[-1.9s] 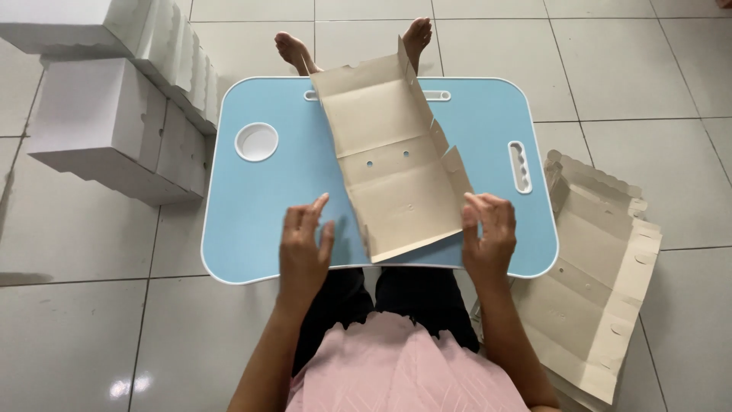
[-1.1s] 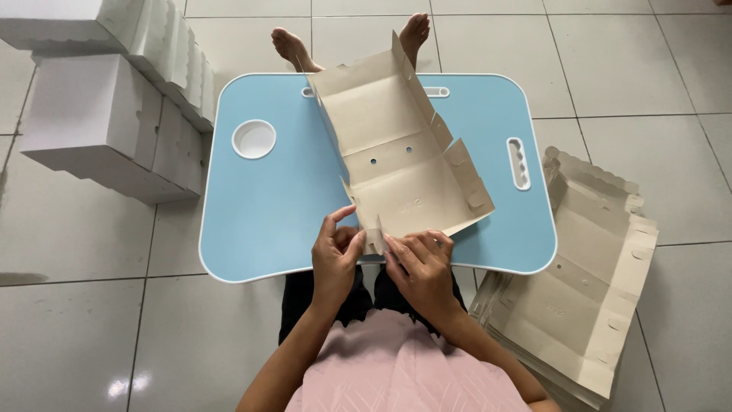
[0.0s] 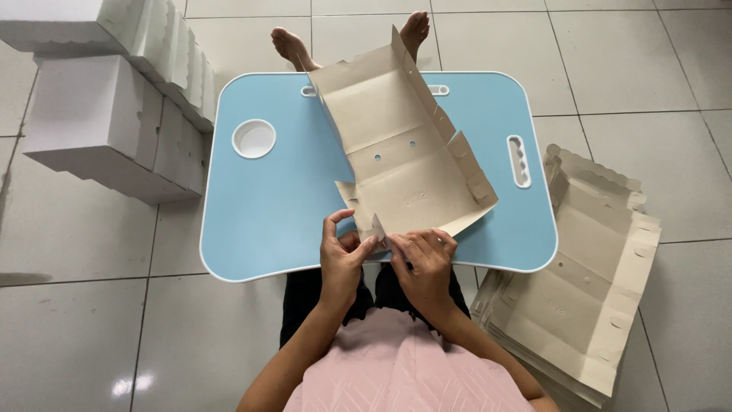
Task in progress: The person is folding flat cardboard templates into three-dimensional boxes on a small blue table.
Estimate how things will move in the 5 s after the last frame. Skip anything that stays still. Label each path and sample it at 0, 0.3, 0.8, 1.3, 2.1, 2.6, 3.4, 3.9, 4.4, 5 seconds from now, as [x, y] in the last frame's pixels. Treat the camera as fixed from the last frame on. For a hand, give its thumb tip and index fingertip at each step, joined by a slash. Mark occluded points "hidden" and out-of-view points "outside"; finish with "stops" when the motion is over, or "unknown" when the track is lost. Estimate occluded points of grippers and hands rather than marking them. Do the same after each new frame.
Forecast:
white and tan folding cardboard box: [397, 151] [397, 151] [397, 152] [385, 155] [373, 153] [372, 154] [374, 155] [375, 156] [400, 162] [400, 162]
left hand: [376, 237]/[351, 209] [377, 236]/[353, 209] [369, 236]/[349, 216] [337, 220]/[332, 201] [413, 150]/[413, 142] [411, 176]/[418, 165] [413, 193]/[428, 167] [322, 178]/[311, 162] [345, 196]/[332, 173] [349, 196]/[332, 179]
right hand: [393, 241]/[387, 235] [392, 243]/[387, 235] [390, 245]/[383, 234] [378, 253]/[374, 240] [437, 170]/[437, 183] [431, 170]/[432, 181] [429, 164]/[432, 156] [396, 153]/[393, 151] [368, 189]/[361, 178] [370, 197]/[359, 181]

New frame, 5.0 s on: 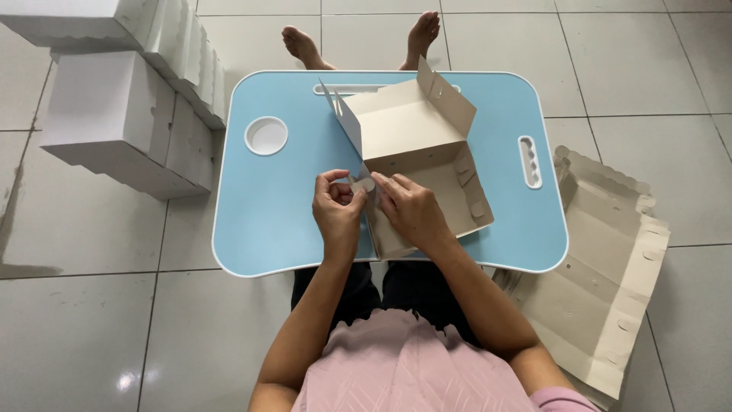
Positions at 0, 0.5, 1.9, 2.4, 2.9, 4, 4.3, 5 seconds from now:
white and tan folding cardboard box: [414, 159] [411, 158] [397, 135] [408, 135] [383, 128] [387, 119] [387, 121] [383, 112]
left hand: [362, 193]/[346, 175] [358, 182]/[346, 167] [344, 107]/[338, 113] [417, 164]/[403, 136] [446, 101]/[447, 101] [440, 121]/[455, 102] [446, 124]/[457, 108] [439, 123]/[441, 115]
right hand: [384, 193]/[373, 177] [367, 201]/[358, 179] [444, 111]/[468, 77] [430, 131]/[498, 82] [424, 146]/[463, 94] [474, 116]/[465, 116] [462, 120]/[462, 121] [459, 124]/[466, 127]

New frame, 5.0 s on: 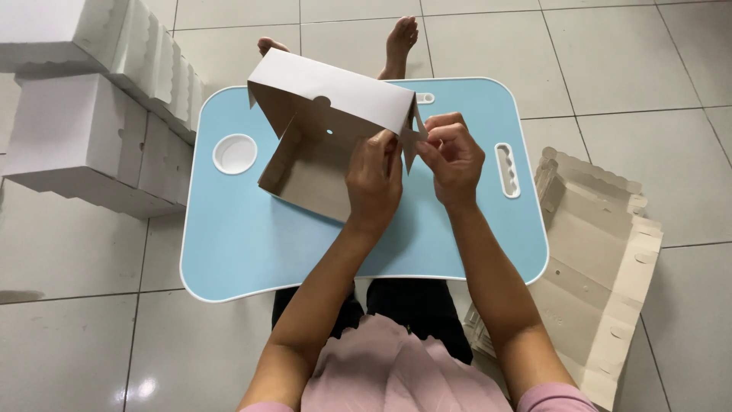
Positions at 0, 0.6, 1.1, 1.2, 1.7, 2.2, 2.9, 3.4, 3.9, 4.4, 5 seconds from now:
white and tan folding cardboard box: [335, 133] [352, 155] [384, 185] [390, 193] [384, 190] [385, 177] [403, 174] [399, 183] [374, 170] [350, 181] [347, 187]
left hand: [394, 141]/[394, 134] [315, 167]/[274, 154] [359, 181]/[303, 138] [366, 178]/[319, 144] [347, 195]/[335, 186] [337, 185]/[332, 183] [340, 186]/[339, 183] [340, 180]/[307, 133] [313, 160]/[306, 136] [277, 168]/[295, 142] [317, 184]/[310, 158]
right hand: [415, 141]/[424, 144] [426, 134]/[440, 133] [378, 215]/[398, 172] [346, 220]/[374, 173] [387, 154]/[389, 148] [360, 185]/[356, 190] [353, 176]/[354, 160] [448, 192]/[445, 186] [426, 163]/[437, 157] [422, 160]/[404, 144] [379, 210]/[381, 172]

